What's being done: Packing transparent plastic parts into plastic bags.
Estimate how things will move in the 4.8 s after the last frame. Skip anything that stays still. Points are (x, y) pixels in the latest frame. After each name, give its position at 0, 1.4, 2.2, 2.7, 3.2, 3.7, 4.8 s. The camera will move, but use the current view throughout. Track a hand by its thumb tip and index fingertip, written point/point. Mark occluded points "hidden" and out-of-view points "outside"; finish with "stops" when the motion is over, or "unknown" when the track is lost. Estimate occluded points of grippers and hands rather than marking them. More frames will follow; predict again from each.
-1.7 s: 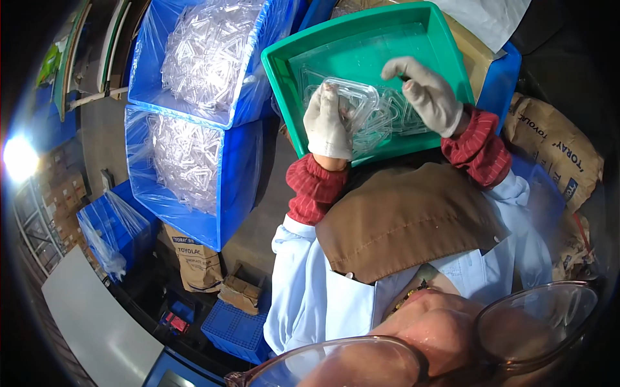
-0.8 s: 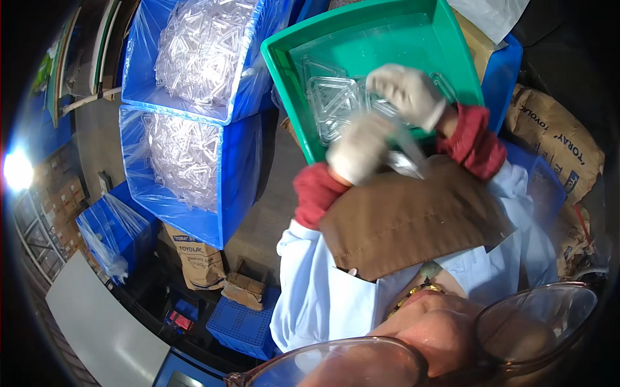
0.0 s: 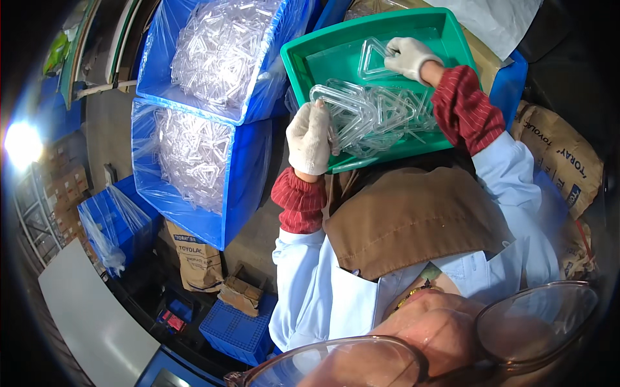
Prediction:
stack of clear plastic triangles: (336, 116) (371, 108) (378, 109) (366, 141) (333, 85) (377, 102) (387, 112)
left hand: (318, 104)/(329, 122) (344, 86)/(362, 101) (360, 104)/(375, 114) (339, 134)/(349, 129) (301, 74)/(333, 77) (350, 81)/(364, 97) (363, 95)/(377, 102)
right hand: (388, 61)/(392, 54) (417, 94)/(404, 88) (391, 78)/(380, 80) (353, 80)/(361, 78) (380, 72)/(373, 64) (422, 98)/(412, 89) (419, 101)/(400, 93)

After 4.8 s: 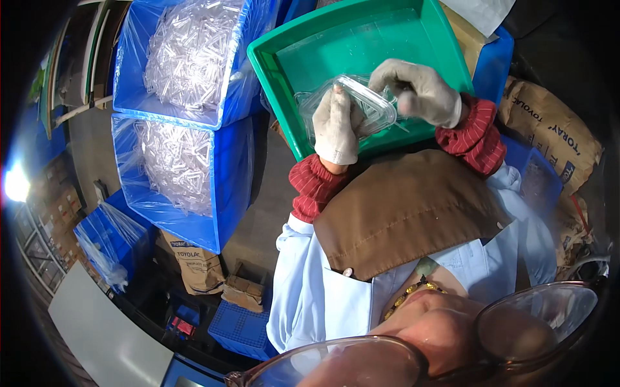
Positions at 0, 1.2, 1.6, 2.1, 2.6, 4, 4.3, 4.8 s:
stack of clear plastic triangles: (364, 106) (356, 100) (342, 91) (338, 86) (366, 95) (360, 143) (340, 109) (381, 111)
black-handled trimming knife: hidden (418, 63) (409, 61) (391, 73) (388, 60) hidden hidden hidden
left hand: (337, 90)/(354, 94) (335, 84)/(351, 82) (319, 91)/(335, 86) (313, 84)/(329, 83) (364, 90)/(361, 92) (332, 106)/(352, 122) (310, 90)/(339, 104) (350, 110)/(363, 102)
right hand: (398, 95)/(377, 85) (378, 100)/(366, 95) (385, 59)/(378, 42) (363, 83)/(365, 82) (366, 72)/(362, 70) (419, 45)/(410, 38) (367, 108)/(365, 91) (350, 59)/(350, 53)

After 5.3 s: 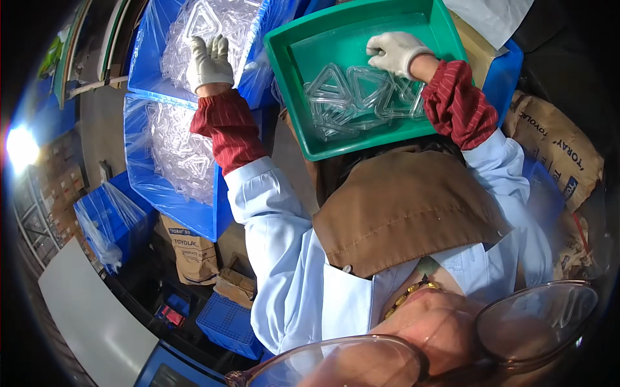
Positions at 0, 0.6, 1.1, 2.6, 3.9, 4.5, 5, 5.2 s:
black-handled trimming knife: hidden hidden hidden hidden (408, 28) (415, 45) (412, 64) (421, 64)
clear plastic triangle: hidden hidden hidden (358, 98) (384, 111) (373, 87) (354, 90) (354, 89)
clear plastic triangle: hidden (367, 39) hidden (388, 44) (380, 42) (374, 52) (368, 80) (359, 85)
left hand: (206, 39)/(207, 39) (359, 90)/(343, 65) (366, 33)/(351, 27) (329, 80)/(353, 92) (364, 111)/(362, 113) (338, 61)/(347, 51) (332, 78)/(353, 77) (326, 75)/(346, 78)
right hand: (375, 60)/(377, 53) (381, 49)/(391, 50) (558, 127)/(564, 126) (390, 97)/(382, 82) (383, 38)/(385, 33) (384, 47)/(387, 56) (385, 69)/(380, 68) (390, 57)/(385, 58)

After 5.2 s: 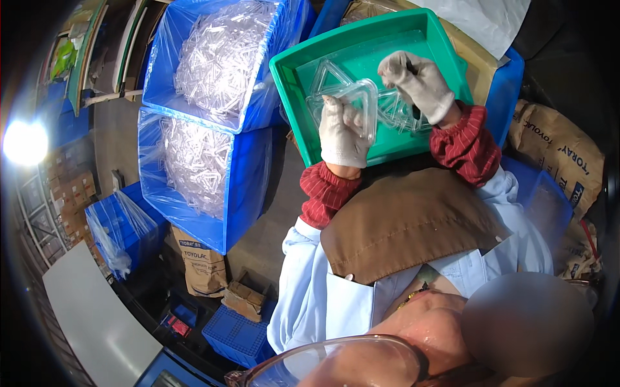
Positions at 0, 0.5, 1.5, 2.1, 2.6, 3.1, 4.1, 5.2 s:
black-handled trimming knife: (413, 79) (399, 76) hidden (385, 97) (383, 101) (390, 98) (403, 93) (377, 65)
clear plastic triangle: (351, 108) (365, 94) (346, 89) (352, 95) (355, 98) (357, 102) (362, 104) (335, 141)
clear plastic triangle: (355, 104) (368, 87) (344, 85) (350, 91) (353, 95) (355, 98) (358, 102) (332, 140)
clear plastic triangle: (331, 78) (331, 78) (331, 78) (331, 78) (331, 78) (331, 78) (331, 78) (347, 69)
left hand: (324, 96)/(344, 98) (361, 94)/(368, 84) (329, 87)/(341, 96) (343, 101)/(344, 93) (347, 105)/(349, 99) (352, 111)/(352, 101) (357, 116)/(363, 116) (318, 139)/(324, 138)
right hand: (382, 75)/(379, 76) (383, 91)/(380, 88) (385, 80)/(377, 78) (381, 101)/(376, 91) (383, 105)/(376, 93) (387, 100)/(380, 92) (378, 99)/(384, 103) (364, 75)/(359, 59)

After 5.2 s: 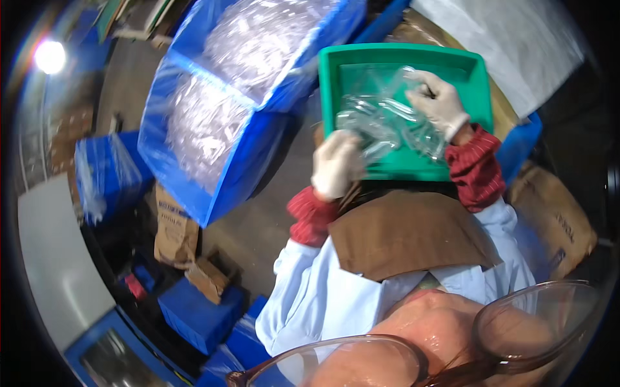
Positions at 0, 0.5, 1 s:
black-handled trimming knife: (427, 92) (434, 98) (444, 130)
clear plastic triangle: (368, 147) (250, 131) hidden
clear plastic triangle: (368, 145) (250, 129) hidden
clear plastic triangle: (399, 85) (400, 94) (393, 119)
left hand: (353, 139)/(358, 140) (237, 137)/(243, 136) (380, 96)/(387, 104)
right hand: (413, 96)/(413, 80) (409, 100)/(410, 95) (429, 97)/(415, 95)

